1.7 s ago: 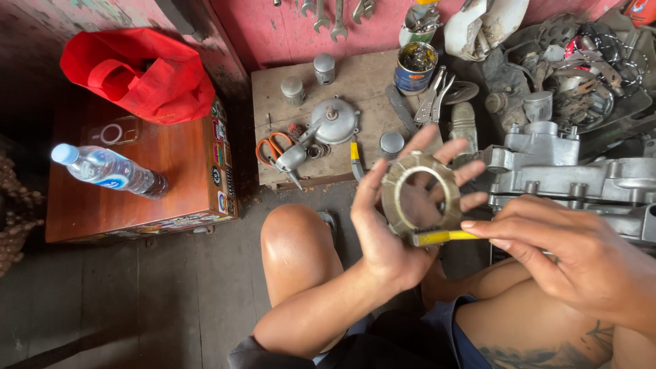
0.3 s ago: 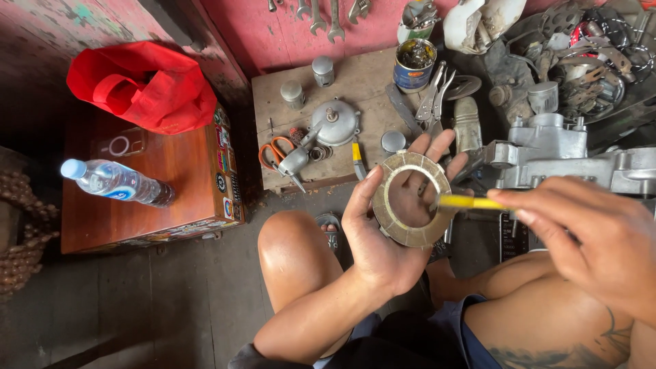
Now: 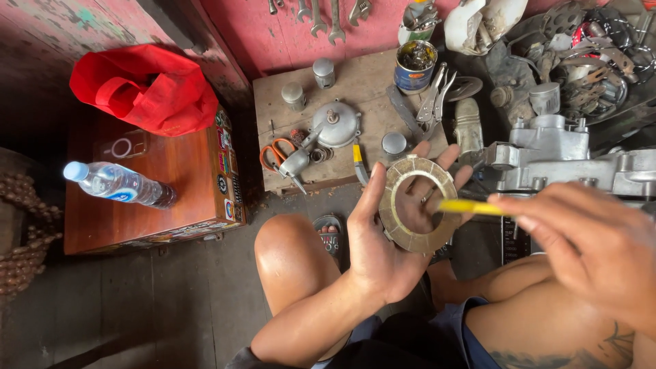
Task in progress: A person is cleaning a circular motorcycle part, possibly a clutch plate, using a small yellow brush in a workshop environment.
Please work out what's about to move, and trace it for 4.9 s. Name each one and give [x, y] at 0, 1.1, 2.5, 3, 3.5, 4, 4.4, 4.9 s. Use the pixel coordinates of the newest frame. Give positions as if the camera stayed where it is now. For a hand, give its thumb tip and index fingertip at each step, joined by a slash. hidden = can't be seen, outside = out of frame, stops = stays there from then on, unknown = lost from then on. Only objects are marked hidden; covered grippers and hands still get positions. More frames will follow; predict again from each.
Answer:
ring-shaped clutch plate: [418, 204] [422, 195] [410, 192] [411, 193] [421, 199] [425, 196] [413, 194] [395, 204]
small yellow brush: [490, 209] [487, 211] [482, 231] [482, 217] [495, 198] [529, 181] [507, 186] [491, 199]
left hand: [380, 165]/[427, 142] [371, 162]/[415, 125] [360, 166]/[405, 123] [365, 167]/[407, 125] [377, 167]/[416, 130] [375, 162]/[420, 124] [356, 158]/[407, 119] [347, 167]/[396, 133]
right hand: [521, 226]/[491, 203] [525, 227]/[493, 203] [529, 227]/[488, 212] [524, 205]/[483, 205] [555, 184]/[484, 192] [578, 188]/[497, 190] [542, 188]/[469, 196] [530, 194]/[458, 210]

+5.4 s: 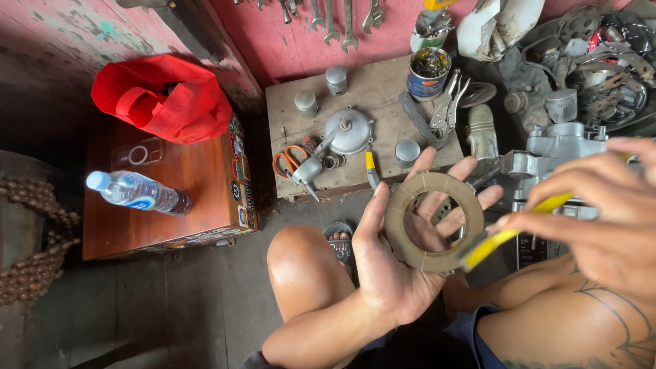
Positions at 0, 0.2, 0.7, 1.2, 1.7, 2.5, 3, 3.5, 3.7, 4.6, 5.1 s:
ring-shaped clutch plate: [434, 221] [438, 224] [442, 225] [434, 222] [429, 217] [427, 211] [429, 209] [431, 211] [429, 210] [457, 228] [461, 230]
small yellow brush: [541, 208] [553, 202] [549, 206] [537, 215] [522, 214] [523, 205] [541, 191] [535, 197] [516, 211] [514, 187] [507, 194]
left hand: [387, 184]/[432, 149] [391, 184]/[436, 149] [395, 185]/[441, 152] [386, 183]/[430, 148] [381, 182]/[424, 146] [379, 178]/[419, 141] [378, 177]/[420, 140] [382, 178]/[422, 141] [382, 177]/[420, 141] [423, 186]/[466, 160] [432, 188]/[479, 162]
right hand: [575, 206]/[498, 225] [588, 202]/[507, 220] [585, 200]/[504, 216] [581, 215]/[501, 226] [552, 204]/[488, 219] [539, 197]/[483, 212] [568, 195]/[494, 207] [553, 191]/[495, 206] [552, 197]/[487, 215] [507, 193]/[471, 197] [558, 183]/[496, 180]

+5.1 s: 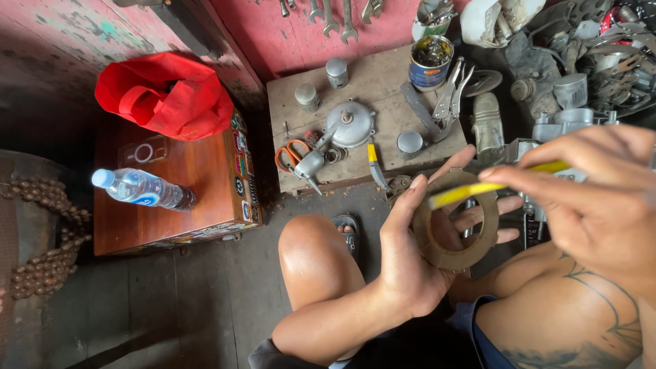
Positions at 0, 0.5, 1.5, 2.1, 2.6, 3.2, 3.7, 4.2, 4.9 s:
ring-shaped clutch plate: [455, 219] [448, 217] [435, 207] [429, 203] [429, 203] [417, 196] [396, 190] [391, 191] [397, 192]
small yellow brush: [502, 182] [512, 172] [501, 178] [506, 183] [509, 183] [506, 191] [490, 222] [484, 213] [500, 195]
left hand: [424, 177]/[474, 149] [416, 173]/[466, 143] [397, 170]/[441, 136] [396, 169]/[438, 133] [391, 176]/[431, 132] [373, 177]/[406, 129] [345, 178]/[372, 124] [338, 180]/[367, 123] [347, 180]/[377, 126]
right hand: [555, 170]/[490, 168] [558, 158]/[506, 156] [532, 178]/[498, 163] [533, 183]/[500, 165] [544, 187]/[507, 167] [533, 193]/[500, 172] [528, 211]/[480, 202] [515, 212]/[475, 198] [529, 201]/[483, 189]

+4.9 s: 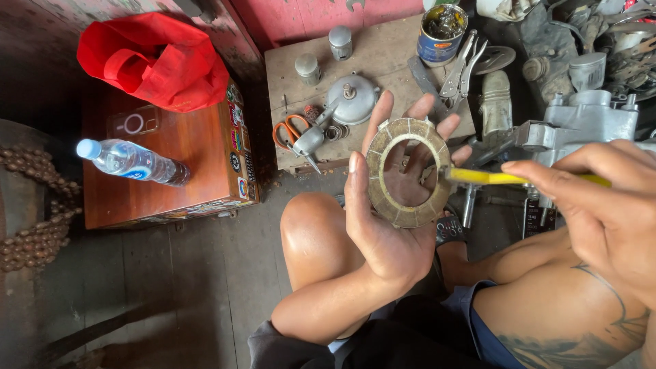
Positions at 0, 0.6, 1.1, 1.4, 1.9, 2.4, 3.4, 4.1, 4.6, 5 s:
ring-shaped clutch plate: [408, 172] [412, 176] [413, 175] [413, 174] [414, 175] [416, 175] [410, 172] [429, 181] [433, 178] [438, 178]
small yellow brush: [518, 178] [501, 210] [504, 200] [501, 219] [500, 213] [503, 209] [508, 208] [506, 201] [517, 193] [510, 193]
left hand: [355, 157]/[388, 98] [358, 158]/[394, 100] [359, 157]/[395, 99] [360, 155]/[396, 99] [361, 157]/[397, 101] [364, 156]/[398, 101] [353, 154]/[391, 98] [380, 155]/[419, 110] [385, 148]/[425, 110] [390, 148]/[431, 107]
right hand: [549, 186]/[500, 172] [542, 204]/[495, 189] [541, 201]/[497, 188] [547, 206]/[493, 193] [541, 211]/[496, 191] [542, 208]/[495, 196] [529, 212]/[489, 195] [529, 198]/[486, 190] [542, 188]/[499, 178] [533, 190]/[494, 182]

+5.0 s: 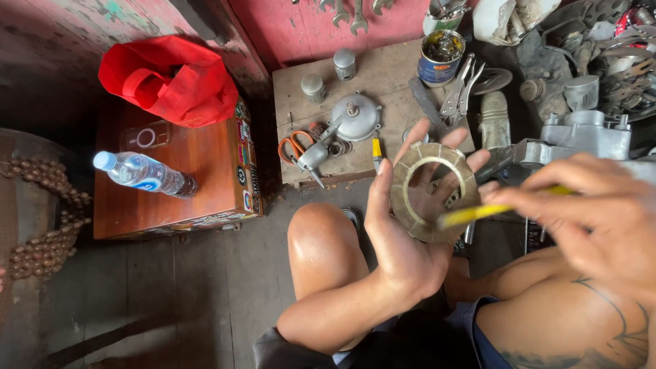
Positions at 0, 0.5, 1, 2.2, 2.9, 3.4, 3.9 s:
ring-shaped clutch plate: [434, 192] [432, 193] [432, 194] [473, 218] [483, 229] stops
small yellow brush: [502, 207] [516, 197] [501, 210] [505, 200] [535, 195] [535, 196] [535, 189]
left hand: [388, 163]/[427, 127] [383, 167]/[424, 123] [383, 172]/[424, 125] [424, 168]/[505, 150] [462, 167]/[522, 177] [462, 167]/[524, 184] [459, 164]/[530, 187]
right hand: [524, 205]/[487, 196] [543, 190]/[497, 192] [538, 193]/[488, 202] [552, 203]/[498, 184] [585, 198]/[520, 197] [588, 210]/[520, 198] [568, 195]/[519, 192]

